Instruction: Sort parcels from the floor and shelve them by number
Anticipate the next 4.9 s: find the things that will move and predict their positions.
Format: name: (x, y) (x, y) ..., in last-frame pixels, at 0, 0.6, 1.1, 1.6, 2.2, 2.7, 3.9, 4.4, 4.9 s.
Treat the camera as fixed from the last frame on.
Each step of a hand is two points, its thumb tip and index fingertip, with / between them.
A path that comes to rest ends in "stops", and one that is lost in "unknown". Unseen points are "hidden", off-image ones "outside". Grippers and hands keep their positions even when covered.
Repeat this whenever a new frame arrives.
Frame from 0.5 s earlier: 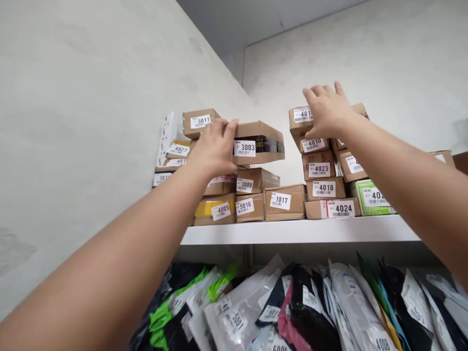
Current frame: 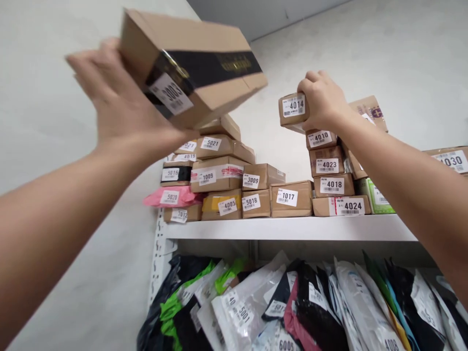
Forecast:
black-taped cardboard box 3003: (253, 122) (241, 94) (264, 109) (271, 144) (262, 148) (258, 144) stops
small cardboard box 4014: (297, 110) (273, 148) (284, 148) (284, 169) (290, 168) stops
small cardboard box 4010: (321, 138) (321, 138) (321, 138) (321, 138) (321, 138) (321, 138) (291, 144) (294, 147) (297, 144)
small cardboard box 3009: (260, 177) (260, 177) (260, 177) (260, 177) (258, 177) (254, 174) (245, 174) stops
right hand: (305, 129)/(298, 101) (281, 165)/(274, 141) (291, 163)/(286, 138) (294, 179)/(287, 162) (269, 152)/(278, 141) (272, 157)/(271, 135) (296, 150)/(291, 131) (307, 154)/(296, 134) unknown

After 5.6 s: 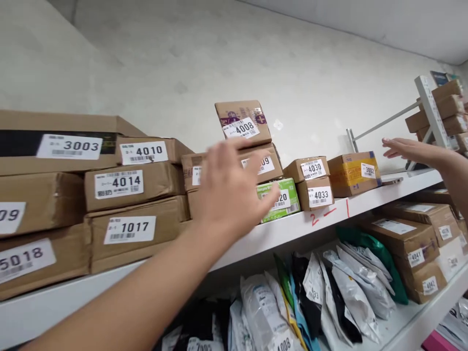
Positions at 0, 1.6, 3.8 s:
cardboard box with blue print 3002: (355, 174) (378, 163) outside
smartphone: (390, 179) (400, 157) hidden
left hand: (274, 181)/(265, 155) (371, 172)/(371, 136) outside
right hand: (379, 141)/(380, 149) (387, 166)/(390, 163) unknown

